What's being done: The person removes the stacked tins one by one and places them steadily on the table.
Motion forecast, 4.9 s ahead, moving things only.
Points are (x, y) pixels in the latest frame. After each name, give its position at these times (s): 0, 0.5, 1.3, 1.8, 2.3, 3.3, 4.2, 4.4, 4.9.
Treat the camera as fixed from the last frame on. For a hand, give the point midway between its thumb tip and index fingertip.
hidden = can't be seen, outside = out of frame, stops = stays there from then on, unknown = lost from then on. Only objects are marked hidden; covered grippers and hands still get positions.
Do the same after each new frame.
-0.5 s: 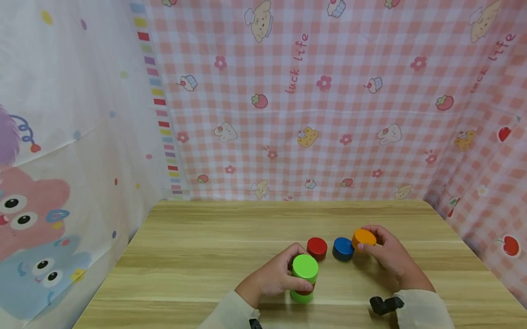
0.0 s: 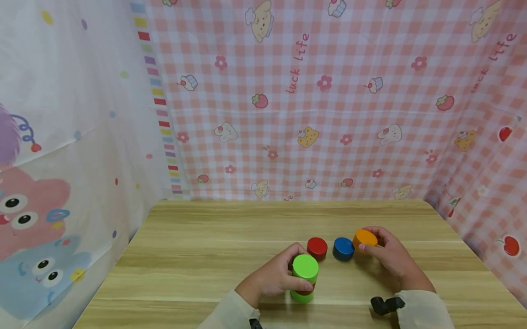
right hand: (355, 234) (357, 234) (359, 237) (357, 239) (357, 241) (361, 216) (327, 221) (320, 226) (306, 242)

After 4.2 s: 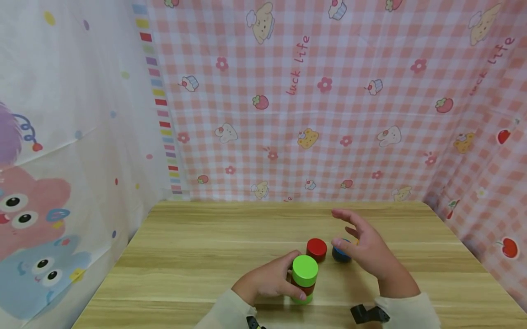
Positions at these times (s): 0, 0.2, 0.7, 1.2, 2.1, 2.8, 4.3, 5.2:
green round tin: (305, 271) (305, 271) (305, 271) (305, 271) (305, 270) (306, 269) (319, 255) (330, 248)
right hand: (327, 222) (320, 227) (306, 242) (300, 251) (297, 261) (298, 266) (310, 251) (321, 244)

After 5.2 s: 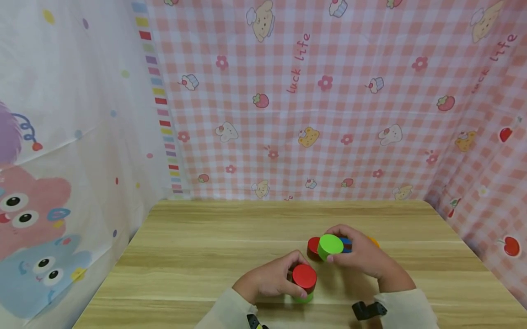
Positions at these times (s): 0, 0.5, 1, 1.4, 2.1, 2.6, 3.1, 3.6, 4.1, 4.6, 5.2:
green round tin: (330, 247) (336, 243) (340, 241) (349, 238) (363, 235) (370, 234) (376, 234) (380, 233) (387, 234) (389, 235) (395, 236)
right hand: (322, 243) (327, 239) (331, 236) (340, 232) (352, 229) (360, 229) (365, 229) (369, 228) (375, 229) (378, 230) (383, 231)

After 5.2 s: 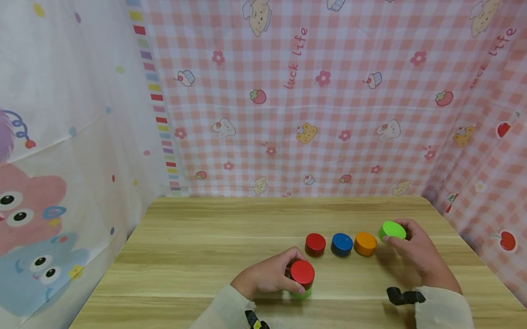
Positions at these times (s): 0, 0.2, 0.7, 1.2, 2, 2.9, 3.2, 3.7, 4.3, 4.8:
green round tin: (392, 232) (394, 233) (396, 234) (397, 237) (393, 241) stops

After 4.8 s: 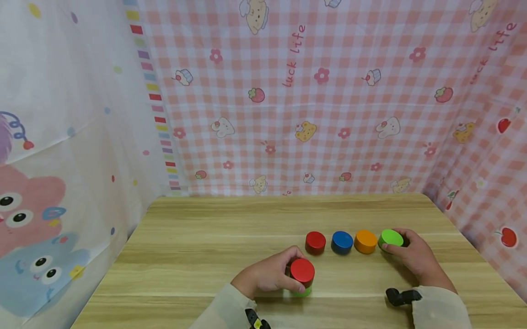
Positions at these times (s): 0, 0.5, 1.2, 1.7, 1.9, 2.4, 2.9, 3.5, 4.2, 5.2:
right hand: (381, 234) (381, 233) (390, 219) (382, 207) (375, 205) (357, 205) (332, 216) (314, 229) (304, 240) (295, 262)

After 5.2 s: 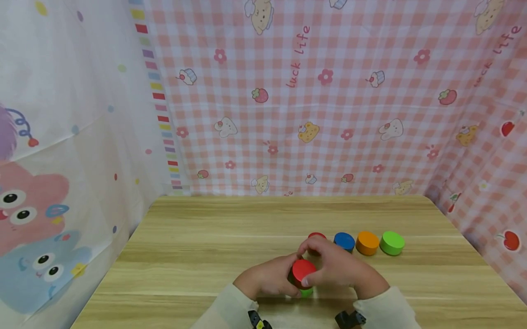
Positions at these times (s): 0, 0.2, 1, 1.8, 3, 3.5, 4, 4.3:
red round tin: (303, 273) (303, 273) (305, 273) (319, 256) (353, 236) (364, 232) (374, 228) (382, 227)
right hand: (297, 262) (297, 265) (299, 268) (313, 251) (344, 231) (354, 227) (366, 223) (374, 222)

